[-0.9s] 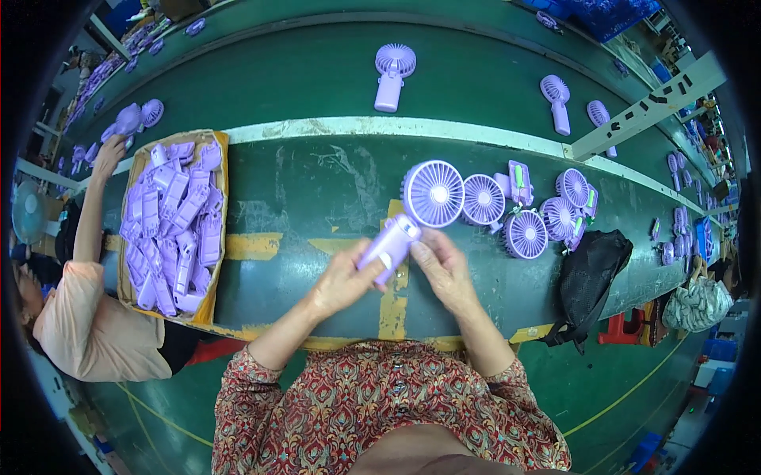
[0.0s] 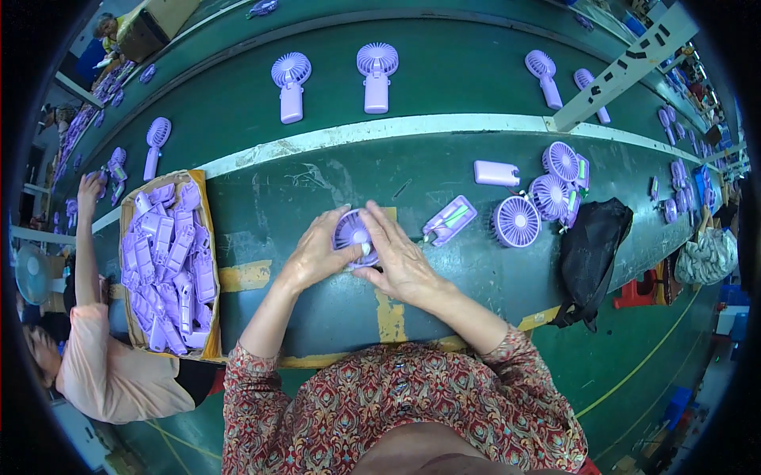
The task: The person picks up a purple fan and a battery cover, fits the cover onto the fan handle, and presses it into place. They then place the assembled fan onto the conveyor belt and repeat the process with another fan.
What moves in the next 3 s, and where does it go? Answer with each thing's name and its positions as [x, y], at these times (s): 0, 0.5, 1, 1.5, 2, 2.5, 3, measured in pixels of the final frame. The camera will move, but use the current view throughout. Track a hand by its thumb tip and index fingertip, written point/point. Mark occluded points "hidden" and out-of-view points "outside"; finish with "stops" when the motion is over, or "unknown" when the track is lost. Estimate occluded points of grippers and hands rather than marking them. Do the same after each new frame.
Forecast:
purple fan with open battery compartment: [386, 233] [374, 257] [372, 278] [378, 278] [382, 263] [383, 254] [388, 255]
left hand: [362, 247]/[343, 208] [347, 279]/[329, 241] [342, 296]/[330, 231] [364, 262]/[345, 218] [365, 262]/[349, 228] [374, 280]/[370, 273] [376, 280]/[375, 273]
right hand: [365, 270]/[368, 212] [432, 251]/[427, 227] [416, 253]/[402, 267] [385, 302]/[382, 300] [391, 277]/[384, 282] [390, 265]/[383, 270] [405, 253]/[386, 266]

